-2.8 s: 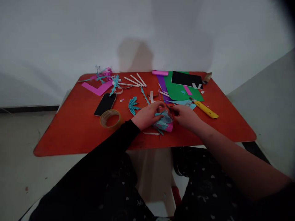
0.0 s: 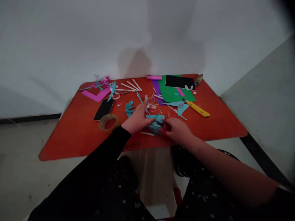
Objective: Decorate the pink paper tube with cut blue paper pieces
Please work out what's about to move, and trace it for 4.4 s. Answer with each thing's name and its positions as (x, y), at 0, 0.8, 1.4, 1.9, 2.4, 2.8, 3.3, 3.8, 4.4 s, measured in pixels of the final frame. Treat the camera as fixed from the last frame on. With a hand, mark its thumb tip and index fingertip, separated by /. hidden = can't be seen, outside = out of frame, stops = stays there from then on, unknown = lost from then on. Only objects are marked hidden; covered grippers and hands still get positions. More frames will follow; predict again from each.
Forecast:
pink paper tube with blue fringe: (156, 122) (154, 123) (154, 122) (153, 122) (151, 125) (150, 122) (145, 121) (144, 117) (150, 124)
red-handled scissors: (164, 125) (161, 125) (161, 126) (160, 126) (161, 126) (164, 122) (158, 120) (166, 113) (166, 121)
left hand: (154, 119)/(152, 98) (151, 122)/(147, 101) (151, 120)/(152, 98) (152, 121)/(156, 102) (149, 126)/(153, 104) (148, 128)/(149, 98) (144, 125)/(141, 97) (141, 124)/(137, 97) (148, 130)/(153, 110)
right hand: (160, 129)/(165, 128) (160, 131)/(162, 129) (162, 131)/(159, 126) (162, 131)/(160, 128) (158, 132)/(162, 129) (157, 126)/(159, 120) (150, 125)/(152, 117) (162, 119)/(163, 116) (158, 106)/(158, 112)

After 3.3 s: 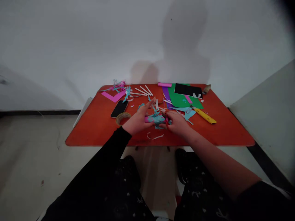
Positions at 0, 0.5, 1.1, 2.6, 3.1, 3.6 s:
red-handled scissors: (167, 120) (175, 116) (175, 120) (175, 120) (175, 120) hidden
left hand: (155, 124)/(155, 100) (152, 123)/(152, 99) (158, 128)/(164, 111) (149, 113)/(152, 113) unknown
right hand: (159, 125)/(162, 118) (171, 121)/(171, 118) (169, 108)/(168, 114) (168, 118)/(161, 116) (163, 125)/(157, 120) (170, 120)/(168, 116)

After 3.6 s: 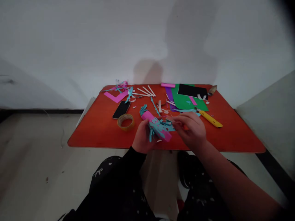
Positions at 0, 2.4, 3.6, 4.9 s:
pink paper tube with blue fringe: (157, 126) (155, 122) (159, 123) (154, 119)
left hand: (151, 118)/(162, 118) (155, 122)/(153, 114) (156, 123)/(156, 109) (153, 116)/(148, 104)
right hand: (174, 124)/(171, 120) (164, 146)/(156, 128) (170, 132)/(163, 116) (165, 134)/(159, 117)

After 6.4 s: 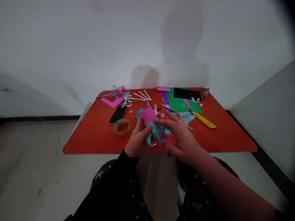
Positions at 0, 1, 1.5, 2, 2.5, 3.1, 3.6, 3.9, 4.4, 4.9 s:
pink paper tube with blue fringe: (154, 126) (157, 119) (154, 123) (156, 124) (157, 117) (159, 114) (145, 120) (146, 123) stops
small light blue paper rectangle: (168, 131) (168, 131) (168, 131) (168, 131) (168, 131) (168, 131) (168, 131) (158, 130) (167, 127) (167, 127)
left hand: (152, 126)/(149, 111) (146, 114)/(150, 111) (158, 123)/(152, 116) (161, 125)/(154, 118) (145, 113)/(144, 111) (161, 126)/(157, 122) (143, 127)/(137, 126) (146, 130)/(139, 133) (146, 134)/(143, 133) (142, 124)/(143, 120)
right hand: (162, 139)/(156, 122) (159, 131)/(161, 119) (162, 129)/(158, 126) (161, 128)/(158, 127) (163, 122)/(161, 124) (158, 123)/(157, 121) (165, 135)/(164, 136) (164, 135)/(164, 132) (174, 126)/(171, 122) (168, 131)/(166, 127)

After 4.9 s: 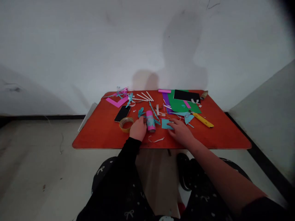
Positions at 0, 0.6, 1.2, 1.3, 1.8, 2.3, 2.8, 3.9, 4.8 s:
pink paper tube with blue fringe: (151, 122) (156, 121) (155, 122) (156, 123) (158, 124) (164, 126) (169, 119) (160, 117) (161, 118)
left hand: (145, 122)/(146, 119) (150, 122)/(150, 119) (146, 116)/(142, 116) (146, 116)/(142, 116) (144, 115)/(141, 116) (128, 108)/(125, 110) (152, 117)/(152, 109) (160, 119)/(160, 116) (160, 119)/(161, 117)
right hand: (169, 129)/(167, 125) (157, 126)/(156, 118) (159, 128)/(156, 119) (159, 128)/(156, 119) (163, 131)/(159, 120) (169, 131)/(164, 123) (171, 126)/(168, 115) (163, 126)/(161, 114) (163, 126)/(161, 114)

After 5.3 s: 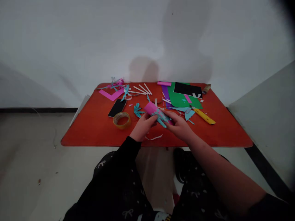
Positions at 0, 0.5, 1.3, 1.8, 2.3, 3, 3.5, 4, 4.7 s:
pink paper tube with blue fringe: (159, 114) (159, 115) (158, 117) (160, 115) (158, 115) (152, 116) (151, 119) (150, 121) (150, 122)
left hand: (158, 116)/(158, 114) (164, 119)/(163, 115) (162, 123)/(162, 115) (162, 123)/(160, 113) (161, 121)/(159, 114) (147, 112)/(155, 113) (145, 114)/(154, 113) (144, 117)/(154, 116) (144, 118)/(154, 114)
right hand: (163, 122)/(160, 111) (162, 119)/(164, 116) (161, 123)/(160, 117) (162, 120)/(158, 114) (160, 121)/(157, 113) (163, 118)/(160, 112) (161, 121)/(160, 117) stops

